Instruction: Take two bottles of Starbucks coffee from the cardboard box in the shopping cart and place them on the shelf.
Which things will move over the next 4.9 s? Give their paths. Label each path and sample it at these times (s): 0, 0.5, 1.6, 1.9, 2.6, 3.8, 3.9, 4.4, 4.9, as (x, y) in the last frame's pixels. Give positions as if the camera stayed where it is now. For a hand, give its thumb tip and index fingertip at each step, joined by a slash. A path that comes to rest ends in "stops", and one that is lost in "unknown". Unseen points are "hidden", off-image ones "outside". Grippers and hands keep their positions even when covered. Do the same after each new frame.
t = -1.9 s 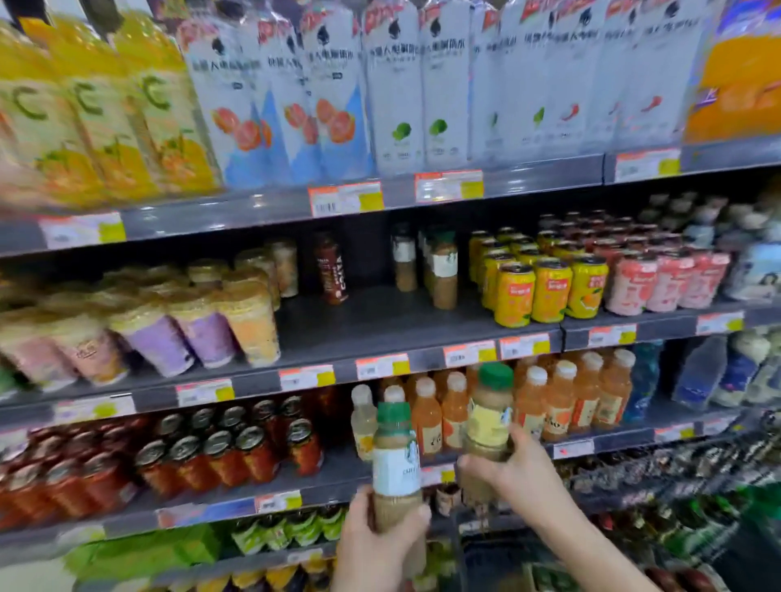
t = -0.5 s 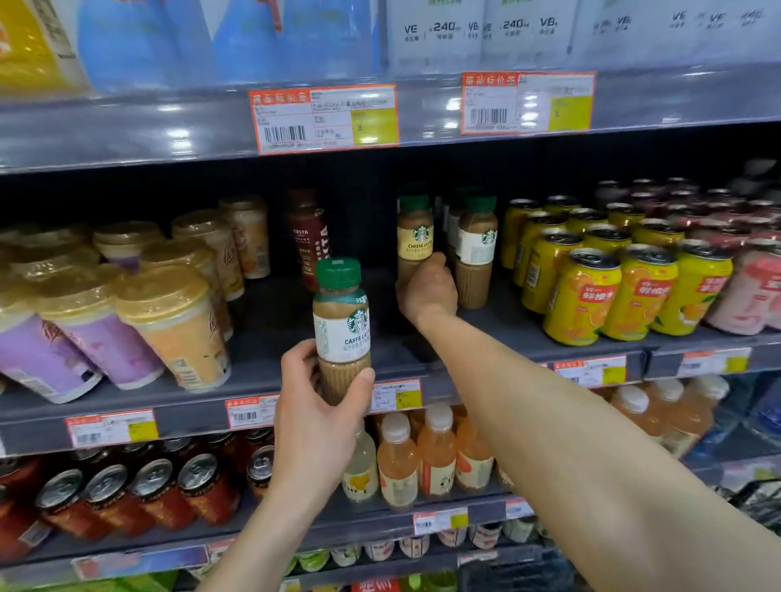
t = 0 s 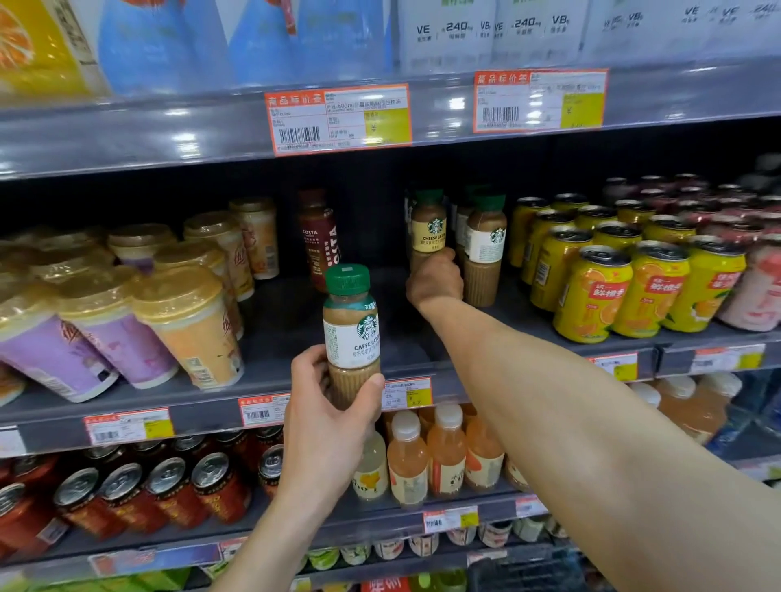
white-label Starbucks coffee bottle: (351, 337) (388, 328) (442, 254) (432, 248) (434, 245) (435, 263) stops
left hand: (380, 377)/(337, 344) (413, 373)/(371, 335) (411, 413)/(368, 357) (408, 415)/(368, 358) (405, 416)/(368, 357) outside outside outside outside
right hand: (416, 276)/(444, 260) (435, 292)/(438, 286) (426, 300)/(450, 287) (419, 292)/(445, 283) (418, 294)/(444, 287) outside outside outside outside

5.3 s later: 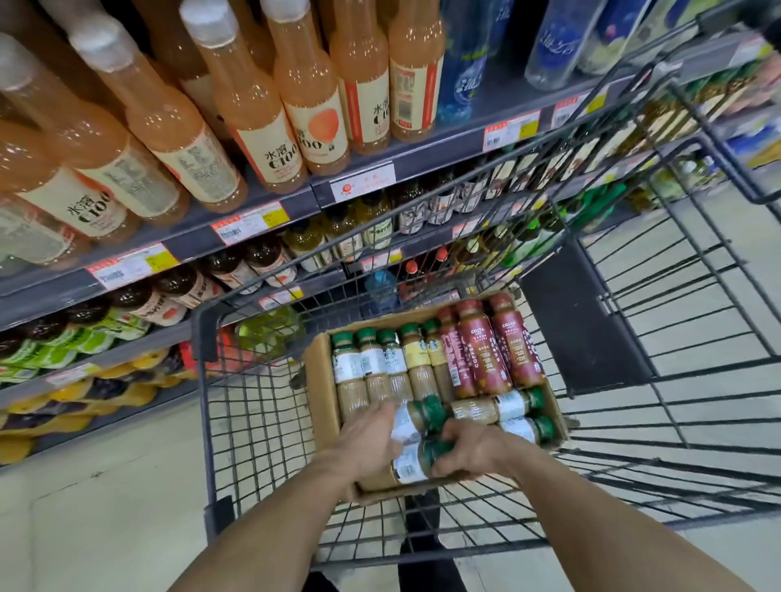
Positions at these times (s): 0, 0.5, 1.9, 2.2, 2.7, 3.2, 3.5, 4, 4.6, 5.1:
white-label Starbucks coffee bottle: (410, 464) (402, 433) hidden hidden hidden outside outside outside outside hidden
white-label Starbucks coffee bottle: (404, 425) (349, 423) outside outside hidden hidden hidden hidden hidden hidden
left hand: (399, 441)/(399, 397) (359, 441)/(350, 408) unknown
right hand: (437, 477)/(436, 453) (383, 362)/(400, 351) unknown

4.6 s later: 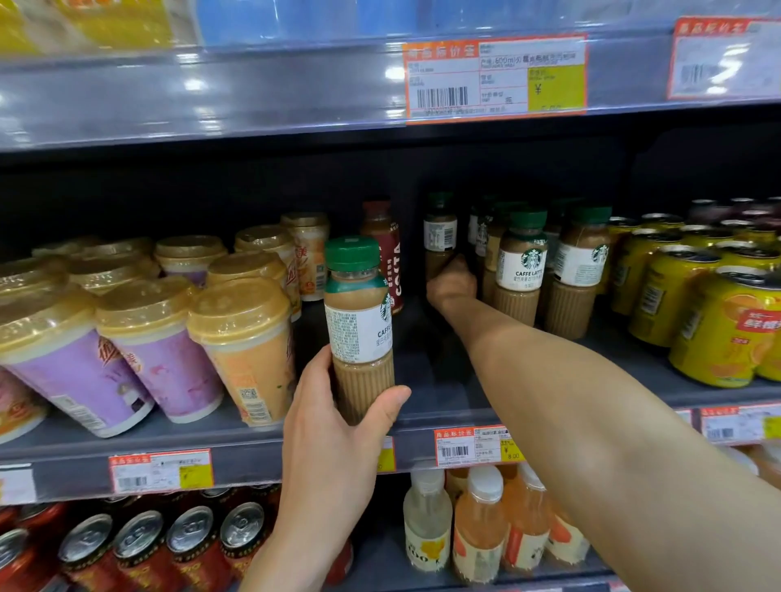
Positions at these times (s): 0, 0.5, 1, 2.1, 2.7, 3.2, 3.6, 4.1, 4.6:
white-label Starbucks coffee bottle: (359, 330) (360, 328) (418, 296) (443, 246) (445, 258) stops
left hand: (405, 390)/(347, 332) (405, 384)/(344, 332) (431, 396)/(365, 327) (435, 436)/(411, 423) (434, 442)/(415, 411) outside outside outside outside
right hand: (429, 278)/(455, 261) (433, 287)/(443, 282) (389, 338)/(416, 304) (428, 287)/(458, 277) (439, 352)/(454, 318) outside outside outside outside

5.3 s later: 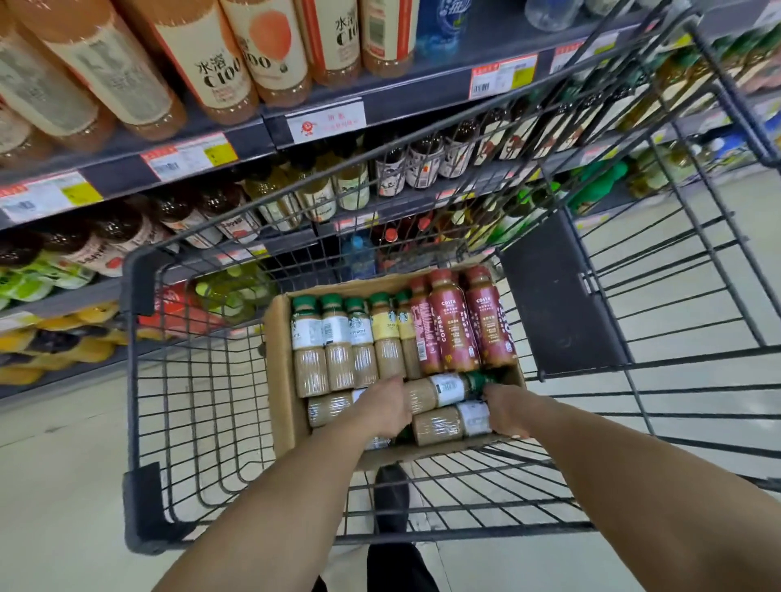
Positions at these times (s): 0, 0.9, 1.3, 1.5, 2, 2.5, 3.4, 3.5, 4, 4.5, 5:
white-label Starbucks coffee bottle: (458, 421) (397, 408) (358, 407) (324, 396) hidden hidden hidden hidden hidden hidden hidden
white-label Starbucks coffee bottle: (437, 392) (354, 399) (290, 377) (213, 367) outside hidden hidden hidden hidden hidden hidden
left hand: (409, 413)/(399, 379) (332, 434)/(324, 408) (297, 435)/(291, 417) (261, 448)/(238, 418) outside unknown
right hand: (491, 419)/(486, 401) (404, 414)/(409, 378) (359, 387)/(377, 353) (314, 341)/(330, 317) outside unknown

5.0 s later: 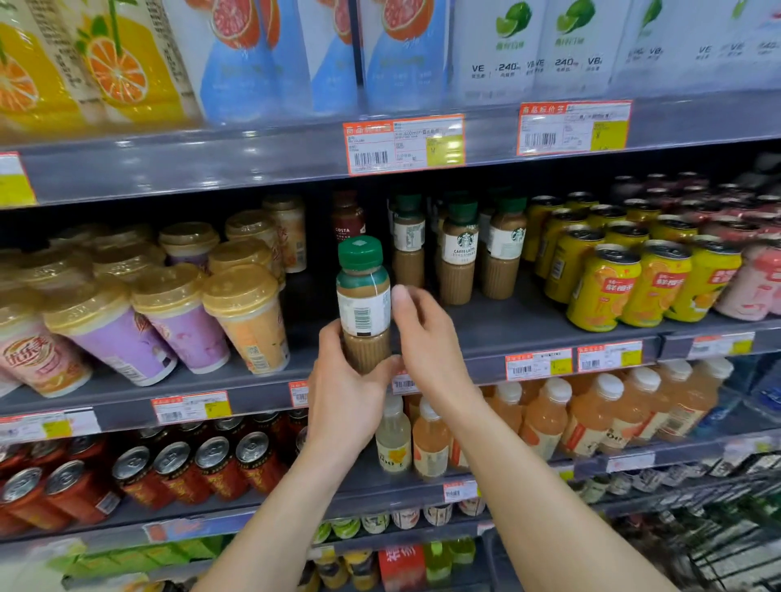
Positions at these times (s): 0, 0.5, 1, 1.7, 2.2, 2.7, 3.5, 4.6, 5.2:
white-label Starbucks coffee bottle: (364, 308) (410, 289) (409, 260) (412, 247) (413, 254) stops
left hand: (399, 358)/(355, 318) (389, 378)/(348, 331) (364, 404)/(340, 358) (365, 407)/(339, 360) (378, 410)/(358, 369) outside/(470, 528) outside outside outside
right hand: (394, 290)/(391, 289) (390, 322)/(409, 294) (396, 295)/(422, 285) (403, 287)/(426, 274) (412, 324)/(419, 312) (541, 564)/(542, 518) outside outside outside

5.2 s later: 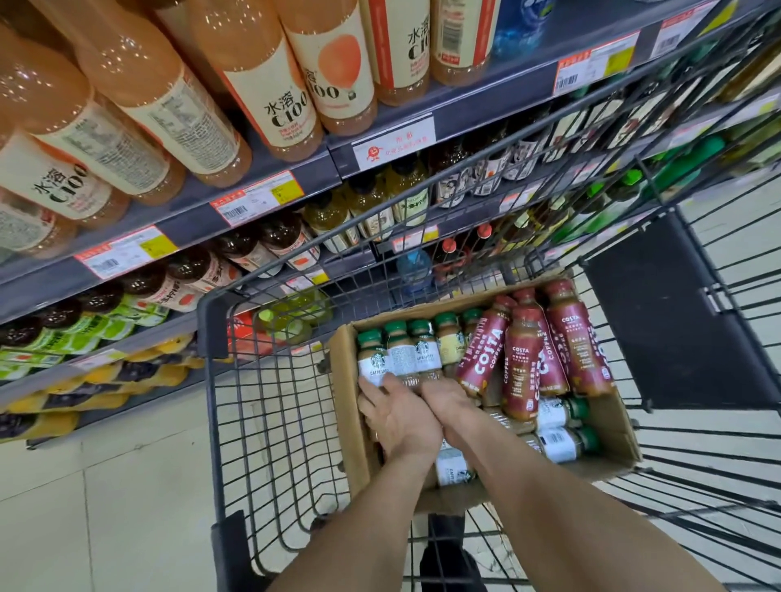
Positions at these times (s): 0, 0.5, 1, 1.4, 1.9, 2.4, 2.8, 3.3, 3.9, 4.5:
white-label Starbucks coffee bottle: (402, 358) (402, 358) (399, 354) (408, 362) (424, 374) (430, 386) (430, 369) (296, 386) hidden hidden
white-label Starbucks coffee bottle: (373, 367) (377, 369) (376, 367) (379, 367) (390, 370) (395, 388) (379, 385) (57, 493) hidden hidden
left hand: (396, 391)/(377, 376) (399, 386)/(364, 364) (381, 380)/(357, 370) (389, 395)/(361, 367) (399, 378)/(375, 365) (414, 384)/(393, 361) (404, 385)/(372, 341) (223, 488)/(175, 375) unknown
right hand: (417, 393)/(411, 398) (425, 386)/(414, 393) (391, 335)/(409, 343) (387, 333)/(420, 336) (422, 336)/(439, 328) (414, 392)/(425, 356) (405, 381)/(416, 341) (189, 519)/(260, 355) unknown

